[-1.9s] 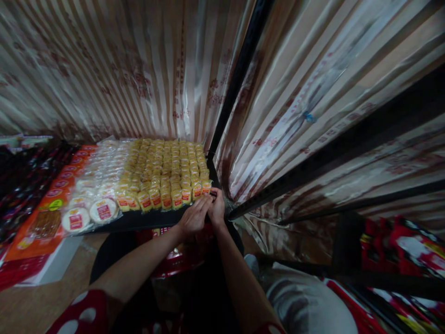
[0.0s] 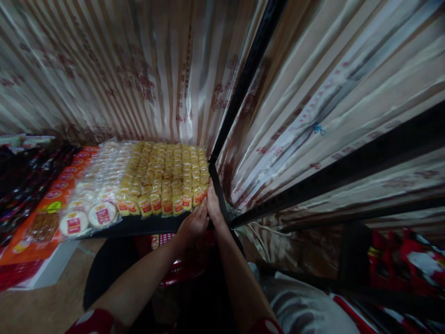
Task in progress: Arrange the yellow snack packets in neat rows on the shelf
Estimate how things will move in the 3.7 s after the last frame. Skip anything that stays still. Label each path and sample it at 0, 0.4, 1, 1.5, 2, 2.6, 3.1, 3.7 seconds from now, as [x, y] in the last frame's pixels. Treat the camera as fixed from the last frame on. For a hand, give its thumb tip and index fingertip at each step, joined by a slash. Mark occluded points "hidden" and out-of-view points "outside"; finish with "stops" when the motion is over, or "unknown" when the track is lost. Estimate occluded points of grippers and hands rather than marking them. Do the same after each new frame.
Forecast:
right hand: [212, 186]/[209, 178] [212, 183]/[210, 175] [223, 174]/[211, 168] unknown

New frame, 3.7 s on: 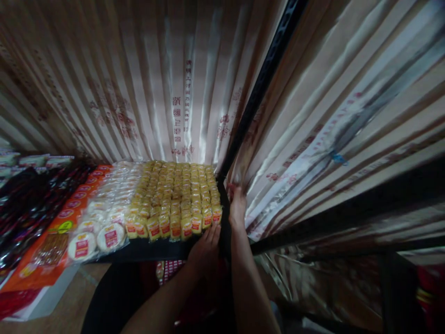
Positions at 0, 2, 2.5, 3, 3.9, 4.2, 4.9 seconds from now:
yellow snack packet with red label: hidden hidden hidden hidden [181, 268] [193, 257] [227, 201]

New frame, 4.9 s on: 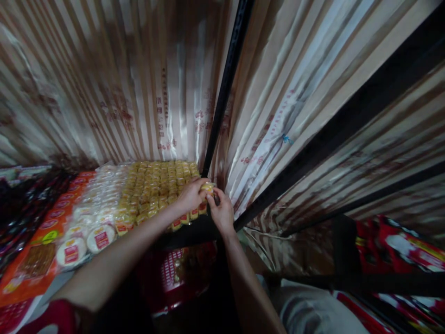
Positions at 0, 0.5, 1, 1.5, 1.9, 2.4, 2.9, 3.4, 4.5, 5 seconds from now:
yellow snack packet with red label: [207, 189] [207, 161] [205, 163] [202, 168] [202, 169] [202, 171] [201, 170] hidden [198, 169] [198, 169]
left hand: [204, 190]/[210, 182] [204, 161]/[207, 156] [202, 163]/[205, 160] [200, 166]/[202, 166] [199, 166]/[201, 166] [199, 166]/[199, 166] [201, 165]/[201, 163] [208, 165]/[212, 164] [175, 276]/[181, 274] [185, 253]/[186, 255]
right hand: [209, 195]/[211, 189] [213, 169]/[214, 164] [210, 173]/[204, 175] [211, 175]/[204, 172] [210, 171]/[202, 170] [207, 171]/[200, 171] unknown

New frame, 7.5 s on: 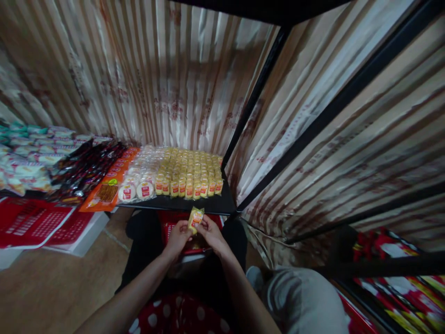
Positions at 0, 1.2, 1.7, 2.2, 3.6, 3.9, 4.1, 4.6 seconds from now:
yellow snack packet with red label: [195, 220] [233, 159] [229, 157] [225, 163] hidden [221, 162] stops
left hand: [194, 229]/[192, 225] [232, 161]/[233, 157] [228, 157]/[231, 152] [223, 162]/[225, 162] [226, 159]/[227, 159] [232, 166]/[234, 167] [231, 174]/[236, 175] [196, 243]/[200, 238]
right hand: [193, 223]/[193, 218] [233, 163]/[235, 159] [233, 164]/[230, 164] [228, 165]/[224, 165] unknown

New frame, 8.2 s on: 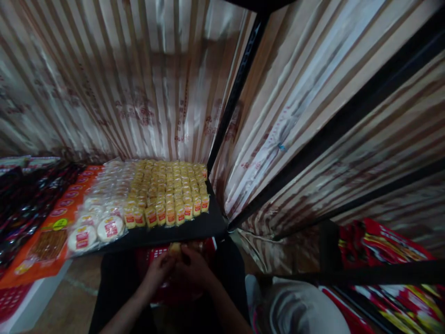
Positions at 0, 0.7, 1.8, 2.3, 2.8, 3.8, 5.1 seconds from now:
yellow snack packet with red label: [175, 250] [190, 207] [209, 173] [207, 172] [206, 175] stops
left hand: [179, 257]/[177, 258] [191, 207]/[190, 198] [210, 174]/[210, 171] [207, 174]/[207, 170] [206, 171]/[207, 174] [217, 188]/[221, 186] unknown
right hand: [177, 263]/[174, 254] [194, 212]/[192, 202] unknown

